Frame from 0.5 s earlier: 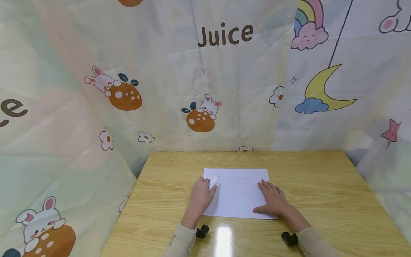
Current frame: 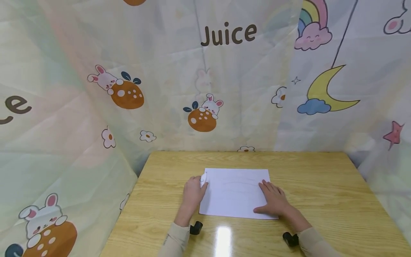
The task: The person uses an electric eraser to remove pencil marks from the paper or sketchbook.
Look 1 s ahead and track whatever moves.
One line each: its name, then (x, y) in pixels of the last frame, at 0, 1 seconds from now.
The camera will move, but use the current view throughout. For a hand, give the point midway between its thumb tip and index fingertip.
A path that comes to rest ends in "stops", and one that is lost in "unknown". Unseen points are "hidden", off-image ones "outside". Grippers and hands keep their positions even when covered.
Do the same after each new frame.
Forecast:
white electric eraser: (204, 178) (180, 179)
left hand: (206, 183) (183, 182)

